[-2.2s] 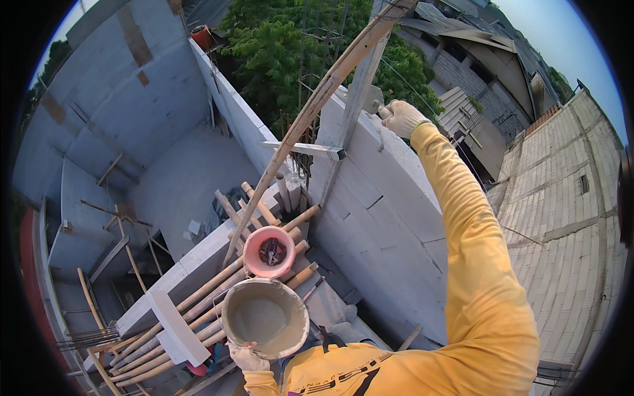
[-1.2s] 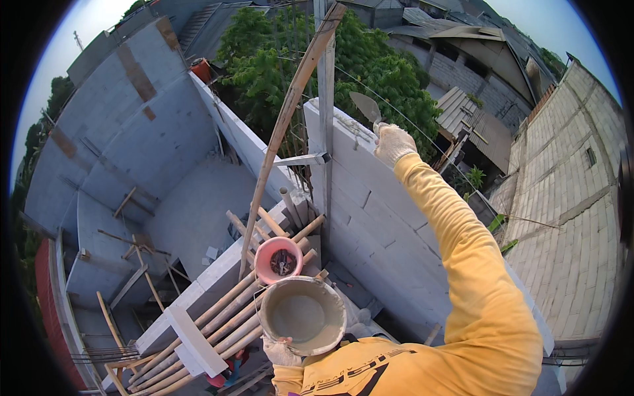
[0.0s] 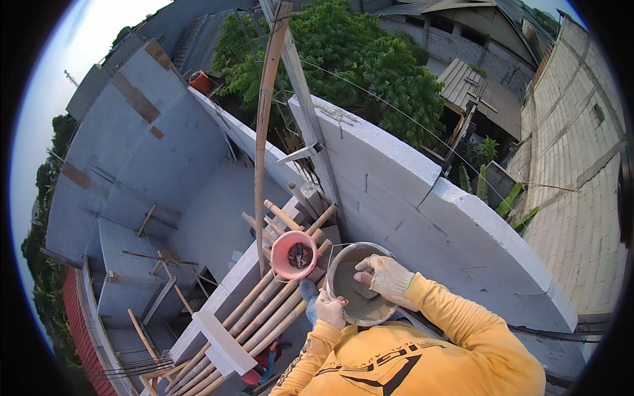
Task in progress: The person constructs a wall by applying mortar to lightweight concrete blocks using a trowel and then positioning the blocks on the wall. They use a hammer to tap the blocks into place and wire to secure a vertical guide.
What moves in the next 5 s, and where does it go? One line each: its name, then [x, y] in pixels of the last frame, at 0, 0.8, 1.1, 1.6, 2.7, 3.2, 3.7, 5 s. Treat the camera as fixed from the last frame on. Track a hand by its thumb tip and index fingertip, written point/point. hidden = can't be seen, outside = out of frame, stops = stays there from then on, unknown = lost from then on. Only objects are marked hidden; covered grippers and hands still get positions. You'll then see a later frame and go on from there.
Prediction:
grey mortar bucket: [363, 283] [447, 298] [437, 306] [406, 334] hidden hidden hidden hidden
trowel with wooden handle: [365, 288] [464, 312] stops
left hand: [343, 301]/[333, 280] [406, 308]/[405, 290] [382, 324]/[385, 293] [259, 293]/[250, 277] [329, 378]/[323, 378] [339, 372]/[334, 371] [284, 361]/[284, 359] [249, 377]/[256, 382]
right hand: [359, 277]/[362, 269] [430, 279]/[436, 279] [441, 322]/[436, 321] [397, 341]/[396, 343] [432, 270]/[431, 273] [386, 244]/[386, 246] [293, 250]/[295, 247] [245, 241]/[246, 243]

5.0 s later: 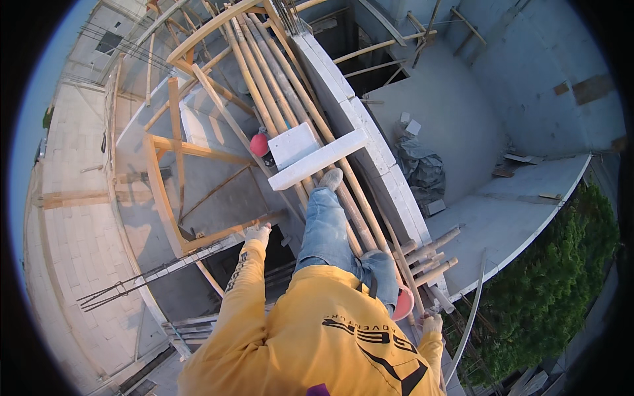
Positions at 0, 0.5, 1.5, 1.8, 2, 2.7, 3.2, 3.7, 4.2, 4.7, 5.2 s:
short white concrete block: [293, 146] [293, 146] [286, 135] [301, 128] [320, 136] [418, 344] [342, 379] [320, 388] outside outside outside
left hand: [265, 228]/[258, 227] [276, 172]/[263, 177] [264, 149]/[265, 157] [260, 143]/[273, 145] [279, 137]/[289, 140] [397, 178]/[383, 174] [415, 183]/[405, 175] [437, 210]/[432, 206] [402, 337]/[389, 331] [373, 395]/[365, 394] outside
right hand: [426, 314]/[425, 311] [353, 183]/[357, 181] [302, 138]/[315, 124] [314, 139]/[332, 119] [333, 152]/[365, 129] [390, 348]/[406, 359] [334, 379]/[326, 391] [313, 390]/outside outside outside outside

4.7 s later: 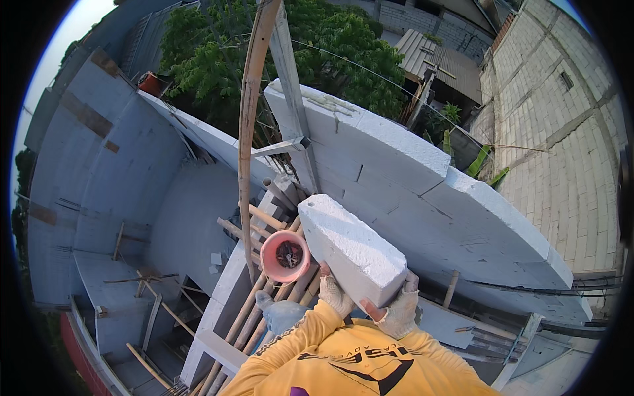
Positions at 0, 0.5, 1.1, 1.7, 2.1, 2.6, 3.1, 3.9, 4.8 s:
short white concrete block: [352, 250] [401, 223] [442, 223] [480, 166] [470, 27] [336, 51] [307, 71] [296, 73] [284, 72]
left hand: [319, 263]/[342, 257] [357, 233]/[371, 223] [384, 223]/[396, 211] [347, 217]/[349, 196] [263, 291]/[267, 288] [277, 345]/[279, 341] [284, 342]/[288, 338] [285, 331]/[287, 329] [289, 321]/[291, 317]
right hand: [362, 303]/[399, 267] [471, 283]/[463, 217] [487, 255]/[478, 219] [532, 224]/[517, 204] [526, 54]/[520, 41] [355, 39]/[367, 18] [323, 57]/[330, 31] [314, 58]/[317, 33] [320, 53]/[324, 45]

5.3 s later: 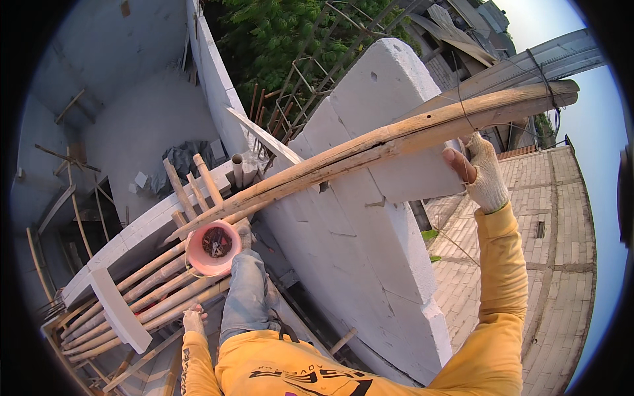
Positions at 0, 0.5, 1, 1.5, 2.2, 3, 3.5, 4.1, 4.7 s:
short white concrete block: [398, 121] [427, 129] [441, 152] [439, 156] [442, 159] stops
thin guide string: [448, 152] [448, 152] [448, 152] [448, 152] [448, 152] [444, 201] [443, 202] [434, 200] [396, 166]
left hand: [191, 307]/[194, 303] [180, 313]/[188, 309] [171, 291]/[175, 291] [172, 319]/[175, 318] [169, 292]/[170, 289] outside [506, 50]/[497, 35] outside [397, 4]/[402, 2]
right hand: [444, 152]/[446, 131] [452, 149]/[445, 119] [446, 152]/[449, 120] [441, 149]/[446, 115] [442, 153]/[448, 121] [557, 164]/[552, 157] [537, 111]/[547, 85] [550, 70]/[547, 67] [502, 53]/[493, 54]

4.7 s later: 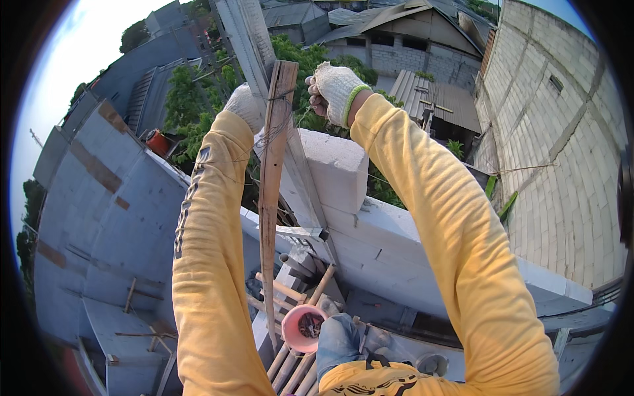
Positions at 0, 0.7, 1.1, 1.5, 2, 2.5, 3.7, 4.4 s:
thin guide string: [381, 180] [429, 199] [430, 199] [430, 200] [428, 204] [431, 201] [413, 192] [409, 194]
left hand: [273, 102]/[275, 96] [278, 144]/[288, 152] [283, 161]/[285, 155] [288, 152]/[290, 152] [291, 146]/[292, 149] [296, 152]/[298, 156] [300, 150]/[297, 145] [288, 118]/[296, 119]
right hand: [320, 69]/[312, 83] [303, 222]/[300, 219] [305, 232]/[295, 223] [304, 225]/[298, 217] [307, 221]/[301, 215] [317, 216]/[313, 212] [364, 91]/[359, 95] [297, 103]/[293, 100]

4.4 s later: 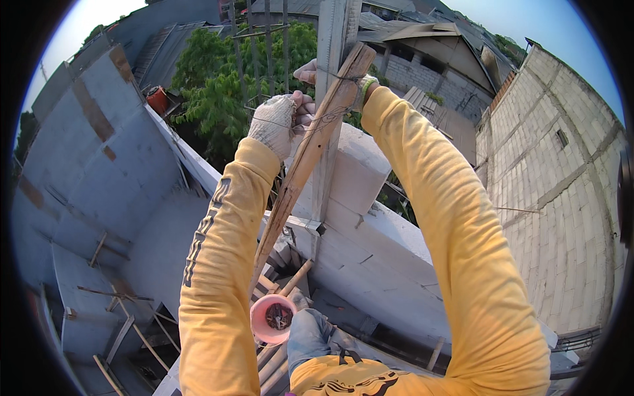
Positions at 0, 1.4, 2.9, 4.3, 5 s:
thin guide string: [398, 203] [391, 215] hidden [443, 234] [443, 234]
left hand: [303, 97]/[310, 100] [252, 107]/[258, 115] [264, 108]/[268, 111] [348, 244]/[346, 240] [357, 261]/[356, 258]
right hand: [313, 84]/[308, 80] [305, 139]/[308, 137] [321, 102]/[323, 114] [425, 358]/[421, 358] [443, 362]/[439, 360]

